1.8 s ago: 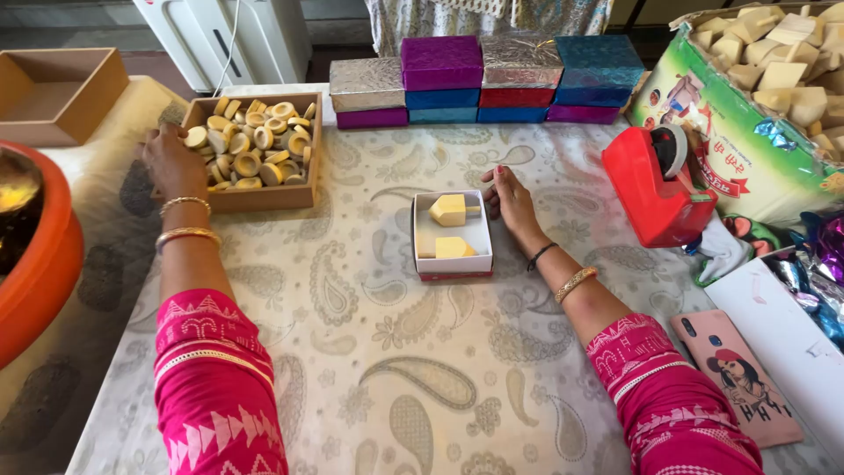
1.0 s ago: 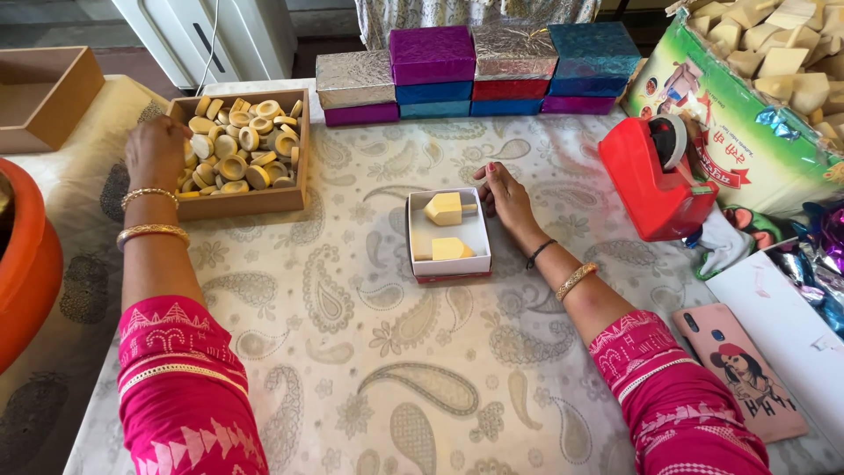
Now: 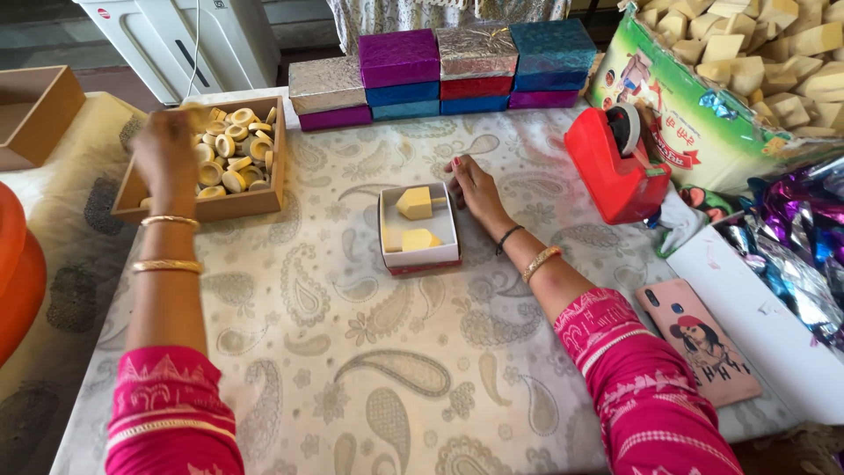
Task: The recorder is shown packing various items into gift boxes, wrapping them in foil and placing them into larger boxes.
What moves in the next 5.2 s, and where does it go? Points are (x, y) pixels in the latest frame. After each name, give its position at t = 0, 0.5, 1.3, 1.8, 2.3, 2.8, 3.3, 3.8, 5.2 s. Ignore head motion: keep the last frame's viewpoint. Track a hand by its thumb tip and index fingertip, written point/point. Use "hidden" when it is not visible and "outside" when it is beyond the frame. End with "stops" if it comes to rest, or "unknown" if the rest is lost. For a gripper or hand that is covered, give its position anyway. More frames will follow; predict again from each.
round wooden spinning top: (198, 119) (403, 173) (398, 179) (403, 181) (423, 208) stops
small white box base: (418, 226) (418, 226) (418, 226) (418, 226) (418, 226) (403, 226) stops
cream and red patterned box lid: (425, 268) (425, 268) (425, 268) (425, 268) (425, 268) (425, 268) (425, 268) (407, 260) (413, 156)
left hand: (184, 114)/(182, 121) (394, 171)/(395, 178) (399, 185)/(401, 161) (405, 182)/(388, 160) (380, 197)/(365, 181) (376, 209)/(367, 181) (373, 206)/(370, 176) (369, 202)/(366, 171) (370, 173)/(360, 171)
right hand: (457, 160)/(448, 174) (399, 175)/(395, 165) (413, 174)/(404, 165) (398, 202)/(391, 166) (420, 219)/(418, 193) (421, 223)/(417, 193) (450, 184)/(455, 173) (439, 198)/(438, 190) (459, 144)/(467, 121)

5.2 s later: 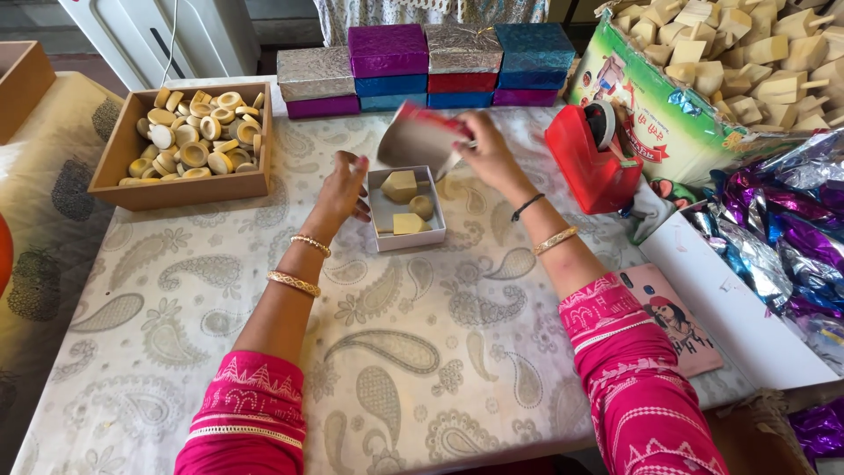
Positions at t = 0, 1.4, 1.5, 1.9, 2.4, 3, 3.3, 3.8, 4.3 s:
small white box base: (405, 211) (410, 243) (410, 243) (406, 241) (405, 218) hidden hidden hidden hidden
cream and red patterned box lid: (422, 140) (408, 202) (408, 202) (400, 199) (400, 179) (409, 175) stops
left hand: (368, 164)/(357, 162) (375, 201)/(375, 177) (376, 200)/(377, 179) (386, 204)/(377, 179) (396, 232)/(393, 184) (390, 217)/(396, 193) (406, 208)/(396, 187) (406, 202)/(395, 176) (425, 203)/(417, 171)
right hand: (456, 138)/(465, 115) (433, 216)/(434, 186) (431, 234)/(431, 192) (435, 241)/(411, 187) (430, 205)/(414, 165) (436, 213)/(436, 182) (433, 193)/(435, 180) (432, 187)/(436, 154) (439, 185)/(440, 145)

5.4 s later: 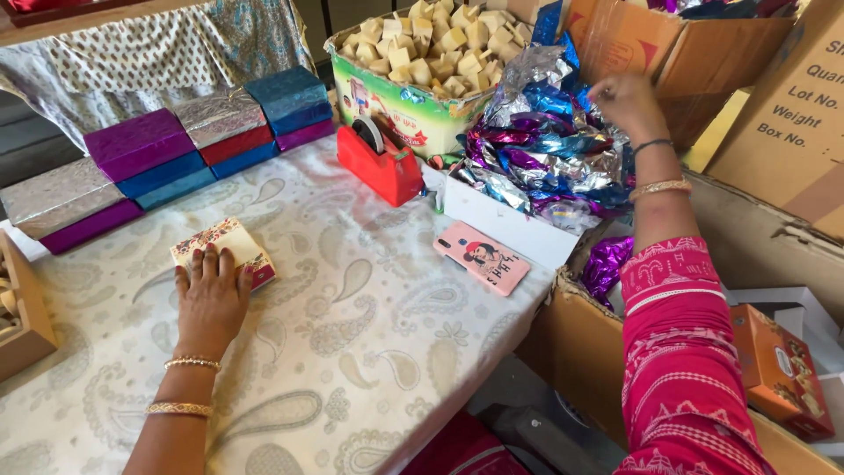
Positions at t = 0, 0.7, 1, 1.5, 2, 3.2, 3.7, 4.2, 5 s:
rounded white stone: hidden (532, 107) (522, 102) (519, 113) (547, 90) (575, 71) (576, 74) (585, 67) (540, 104)
blue and silver foil sheet: (530, 82) (530, 82) (530, 82) (491, 67) (496, 76) (444, 111) (498, 113) (496, 42) (426, 101)
left hand: (248, 269)/(224, 250) (240, 260)/(218, 243) (270, 222)/(257, 213) (478, 86)/(473, 60) (457, 96)/(468, 76) (342, 111)/(350, 71) (475, 188)/(477, 127) (442, 52)/(433, 46) (374, 82)/(374, 84)
right hand: (594, 96)/(589, 94) (545, 119)/(522, 91) (538, 126)/(511, 94) (514, 138)/(505, 100) (534, 113)/(540, 78) (577, 78)/(584, 46) (571, 91)/(573, 60) (592, 69)/(590, 45) (538, 128)/(531, 94)

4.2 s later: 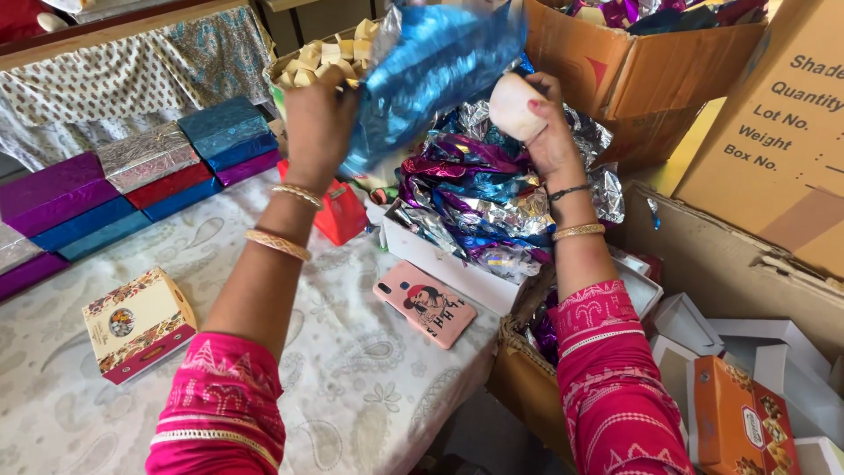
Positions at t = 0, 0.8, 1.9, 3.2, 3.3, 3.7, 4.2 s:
rounded white stone: (517, 107) (473, 145) (466, 145) stops
blue and silver foil sheet: (429, 77) (368, 136) (355, 135) (301, 239) (304, 241) (290, 258) (295, 293)
left hand: (359, 94)/(349, 88) (301, 122)/(303, 123) (302, 141)/(305, 149) (231, 248)/(217, 251) (227, 258)/(214, 259) (155, 275)/(139, 282) (281, 322)/(295, 292)
right hand: (530, 105)/(529, 77) (480, 166)/(470, 131) (505, 41)/(509, 34) (344, 308)/(326, 206) (336, 272)/(329, 252) (320, 247)/(321, 233) (328, 294)/(332, 247)

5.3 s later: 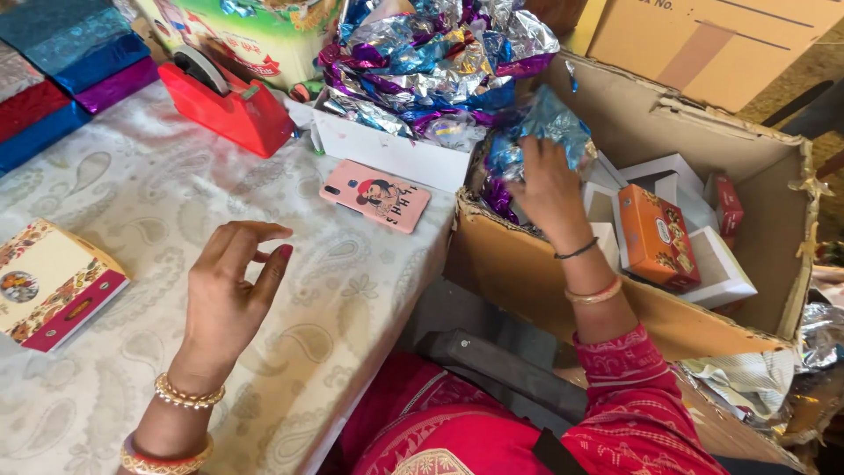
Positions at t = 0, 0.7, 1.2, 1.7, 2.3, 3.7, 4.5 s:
blue and silver foil sheet: (543, 135) (525, 147) (507, 156) (512, 177) (515, 182) (500, 185) (500, 185)
left hand: (285, 250)/(286, 230) (322, 266)/(326, 255) (331, 277)/(335, 266) (328, 277)/(329, 268) (313, 268)/(314, 261) (413, 50)/(384, 14) (418, 80)/(406, 61)
right hand: (519, 181)/(526, 140) (529, 169)/(549, 132) (498, 198)/(500, 165) (489, 199)/(502, 204) (500, 203)/(487, 191) (407, 12)/outside (399, 19)/outside

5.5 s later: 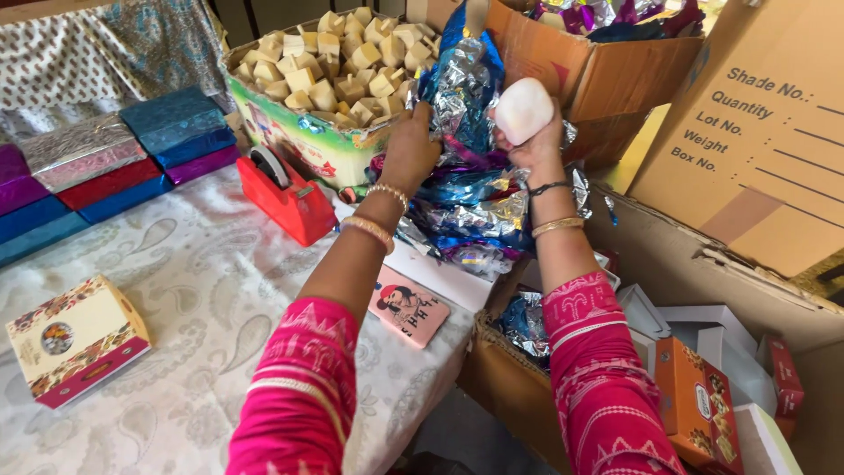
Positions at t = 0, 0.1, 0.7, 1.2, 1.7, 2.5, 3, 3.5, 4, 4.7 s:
rounded white stone: (524, 111) (522, 114) (523, 120) (519, 124) (509, 128) (510, 132) (485, 142) (473, 148) hidden hidden
crumpled blue and silver foil sheet: (459, 92) (460, 91) (455, 95) (444, 97) (435, 102) (402, 102) (365, 110) (353, 109) (369, 110) (406, 111)
left hand: (438, 137)/(430, 114) (439, 139)/(425, 109) (443, 125)/(436, 125) (423, 129)/(415, 119) (393, 125)/(413, 109) (364, 124)/(362, 120) (312, 127)/(313, 119) (279, 114)/(280, 105) (287, 113)/(291, 110) (342, 134)/(354, 96)
right hand: (551, 93)/(509, 93) (547, 94)/(507, 96) (549, 98)/(510, 101) (543, 106)/(502, 98) (537, 108)/(499, 106) (532, 113)/(499, 114) (505, 120)/(490, 124) (491, 127)/(475, 134) (474, 114)/(476, 117) (462, 78)/(471, 71)

